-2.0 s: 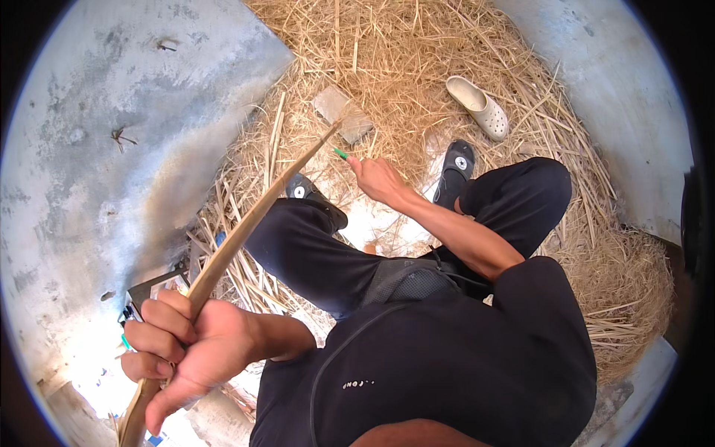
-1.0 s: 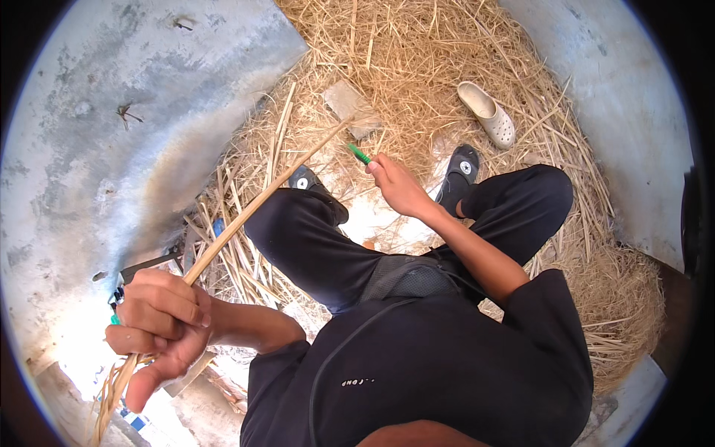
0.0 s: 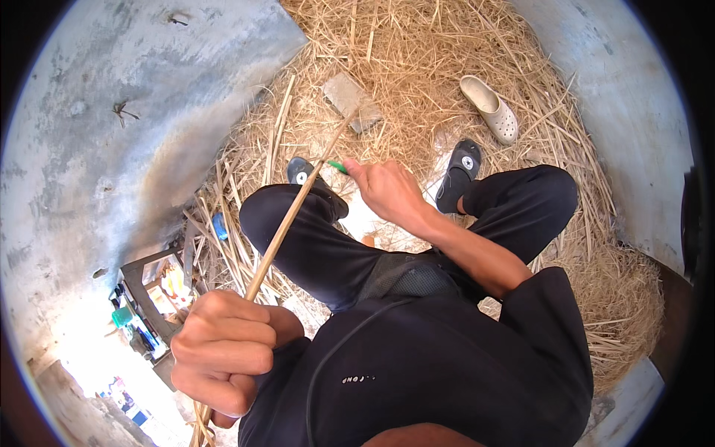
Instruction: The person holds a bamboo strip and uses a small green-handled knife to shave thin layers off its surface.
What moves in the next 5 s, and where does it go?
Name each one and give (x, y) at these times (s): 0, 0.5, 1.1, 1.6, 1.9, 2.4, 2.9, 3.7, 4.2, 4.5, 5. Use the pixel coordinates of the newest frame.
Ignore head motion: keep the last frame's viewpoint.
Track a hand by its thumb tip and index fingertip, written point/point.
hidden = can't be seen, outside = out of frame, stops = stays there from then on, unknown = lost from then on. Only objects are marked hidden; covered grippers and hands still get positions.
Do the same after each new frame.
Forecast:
small green-handled knife: (334, 164) (390, 157) (340, 146) (359, 137) (333, 168) (354, 150) (336, 158) (326, 166) (322, 162) (316, 164) (340, 148)
long bamboo strip with frayed end: (271, 251) (240, 263) (245, 264) (267, 270) (248, 260) (221, 238) (239, 252) (234, 253) (224, 249) (227, 255) (233, 264)
left hand: (246, 393)/(224, 365) (178, 428)/(203, 343) (196, 436)/(214, 360) (214, 444)/(233, 361) (192, 434)/(214, 356) (149, 398)/(166, 330) (186, 428)/(202, 350) (175, 422)/(194, 346) (157, 399)/(176, 335) (163, 403)/(184, 336) (173, 417)/(195, 346)
right hand: (351, 162)/(372, 189) (393, 160)/(407, 178) (351, 158)/(364, 176) (365, 147)/(381, 176) (350, 176)/(367, 200) (366, 164)/(374, 181) (352, 166)/(360, 187) (340, 176)/(348, 193) (334, 175)/(345, 190) (333, 174)/(343, 186) (349, 162)/(359, 184)

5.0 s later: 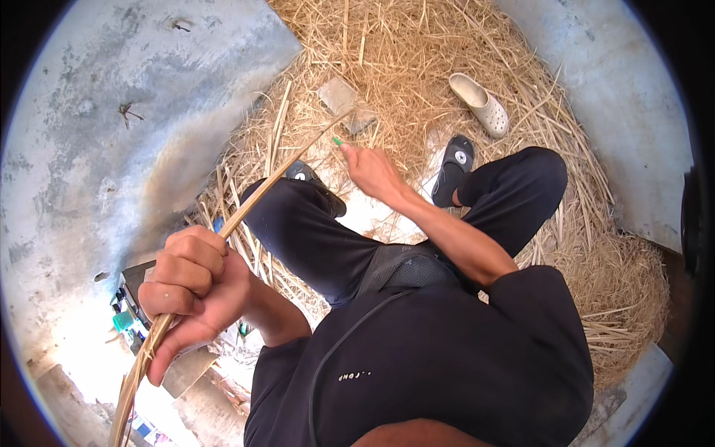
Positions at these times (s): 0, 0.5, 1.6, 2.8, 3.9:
small green-handled knife: (336, 141) (306, 149) (324, 154) (310, 143) (338, 147)
long bamboo strip with frayed end: (232, 223) (228, 219) (244, 217) (218, 217) hidden
left hand: (160, 382)/(190, 303) (154, 376)/(183, 298) (173, 398)/(206, 305) (135, 357)/(163, 290) unknown
right hand: (345, 154)/(355, 175) (327, 160)/(339, 175) (342, 162)/(352, 177) (324, 152)/(334, 159) (354, 157)/(359, 167)

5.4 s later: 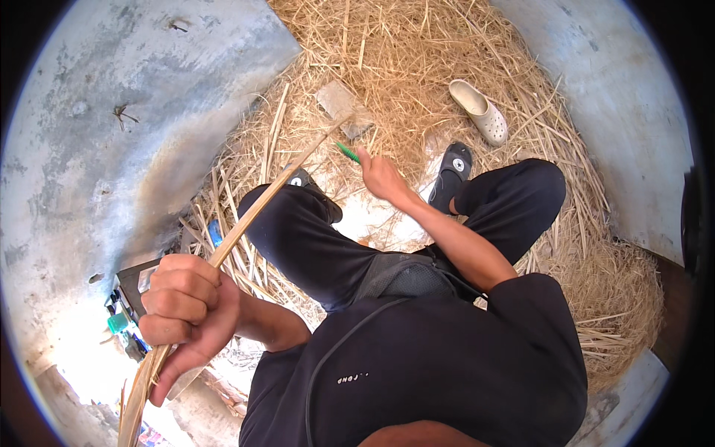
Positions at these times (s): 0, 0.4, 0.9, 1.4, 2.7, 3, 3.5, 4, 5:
small green-handled knife: (345, 151) (318, 165) (347, 140) (386, 174) (412, 202) (408, 199) (408, 202) (400, 201) hidden
long bamboo strip with frayed end: (230, 240) (219, 240) (217, 259) (174, 244) hidden hidden hidden hidden hidden
bunch of long bamboo strips: hidden hidden hidden hidden hidden hidden hidden (234, 298) (253, 289)
left hand: (168, 406)/(194, 330) (150, 392)/(171, 323) (160, 385)/(182, 322) (145, 322)/(142, 291) (327, 304)/(317, 312) (320, 308)/(320, 315) (274, 360)/(269, 359) (268, 371)/(267, 369) (297, 323)/(284, 327)
right hand: (362, 149)/(373, 183) (338, 163)/(351, 192) (363, 154)/(362, 167) (392, 178)/(405, 189) (417, 205)/(436, 222) (415, 201)/(434, 220) (414, 204)/(435, 220) (405, 202)/(425, 220) (421, 202)/(440, 221)

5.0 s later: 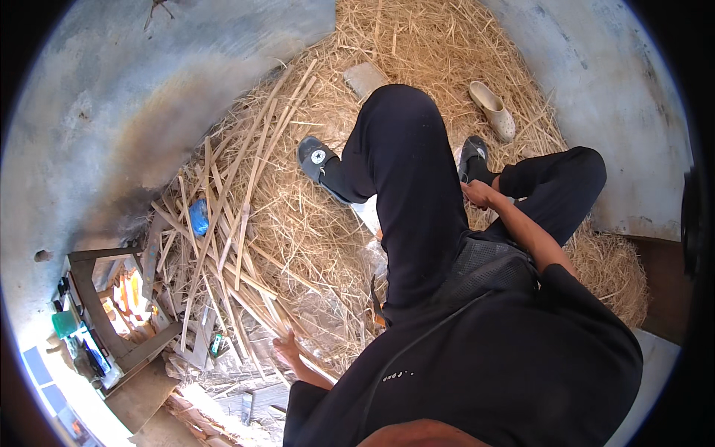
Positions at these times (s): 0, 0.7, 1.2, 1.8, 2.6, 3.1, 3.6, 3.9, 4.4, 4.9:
small green-handled knife: hidden (432, 172) (414, 169) (421, 167) (436, 172) (441, 176) (438, 170) (437, 170) (436, 150) (450, 123)
bunch of long bamboo strips: (237, 291) (198, 313) outside (231, 262) (287, 155) (286, 147) (310, 128) (331, 110) stops
shorter bamboo strip: hidden hidden hidden hidden hidden hidden (286, 136) (255, 141) (89, 45) outside
left hand: (292, 332)/(275, 339) (222, 443)/(214, 445) unknown
right hand: (457, 181)/(472, 202) (440, 175)/(452, 198) (422, 170)/(433, 191) (428, 166)/(439, 188) (445, 174)/(450, 196) (452, 178)/(456, 200) (449, 173)/(454, 196) (447, 170)/(452, 193) (449, 156)/(447, 174) (460, 133)/(451, 143)

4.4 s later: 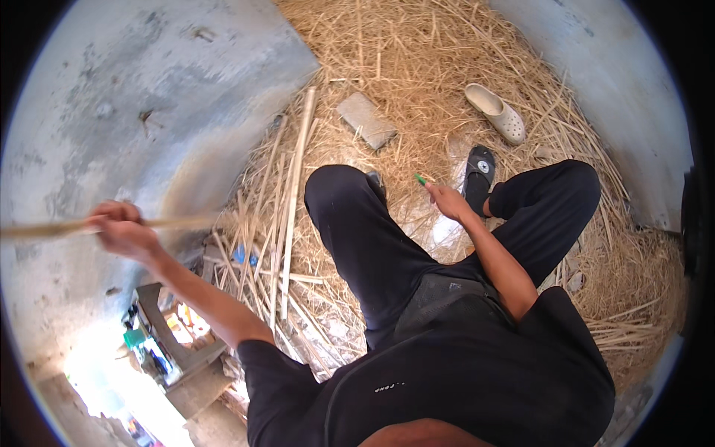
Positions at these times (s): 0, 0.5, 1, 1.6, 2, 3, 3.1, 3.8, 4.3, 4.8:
small green-handled knife: (420, 179) (424, 152) (380, 120) (357, 164) (375, 157) (367, 159) (380, 154) (372, 153) (387, 145) (354, 158)
shorter bamboo strip: (112, 226) (254, 95) (265, 119) (309, 168) (312, 142) (316, 136) (325, 138) (331, 154) (349, 154) (301, 172)
left hand: (98, 216)/(125, 206) (264, 88)/(269, 76) (157, 180)/(209, 149) (183, 306)/(231, 234) (185, 266)/(204, 200) (190, 265)/(255, 208) (195, 277)/(258, 212) (219, 293)/(277, 224) (234, 292)/(298, 221) (191, 276)/(246, 225)
right hand: (432, 185)/(438, 200) (433, 163)/(431, 171) (397, 142)/(395, 144) (384, 172)/(394, 185) (396, 168)/(402, 183) (392, 164)/(394, 179) (395, 162)/(399, 179) (390, 161)/(403, 183) (401, 154)/(411, 179) (376, 163)/(382, 179)

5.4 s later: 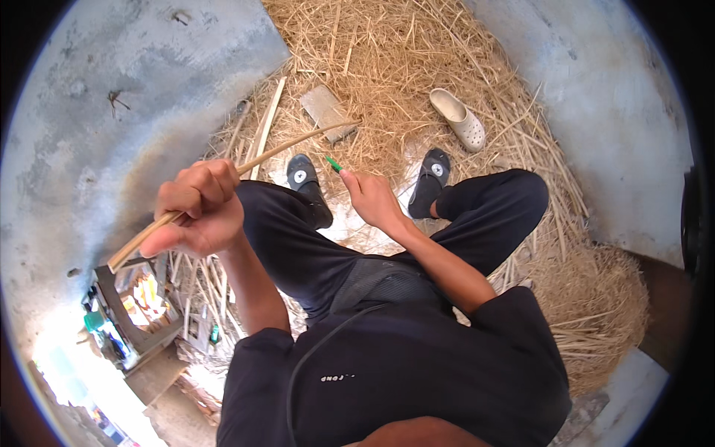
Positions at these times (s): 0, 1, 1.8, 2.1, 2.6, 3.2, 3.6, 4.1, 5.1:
small green-handled knife: (333, 163) (345, 135) (328, 154) (360, 154) (356, 155) (336, 155) (372, 119) (336, 139) (331, 135)
shorter bamboo strip: (240, 170) (257, 141) (272, 175) (260, 175) (268, 178) (211, 177) (211, 176) (243, 190) (223, 195)
left hand: (145, 261)/(197, 213) (152, 251)/(214, 191) (172, 300)/(225, 235) (160, 296)/(209, 237) (175, 307)/(230, 234) (124, 267)/(213, 198) (119, 182)/(194, 190) (134, 250)/(199, 255) (119, 258)/(185, 260)
right hand: (347, 176)/(356, 192) (353, 146)/(360, 161) (338, 161)/(344, 179) (358, 165)/(365, 173) (357, 164)/(365, 178) (352, 167)/(356, 166) (383, 143)/(370, 151) (350, 156)/(352, 169) (349, 147)/(350, 161)

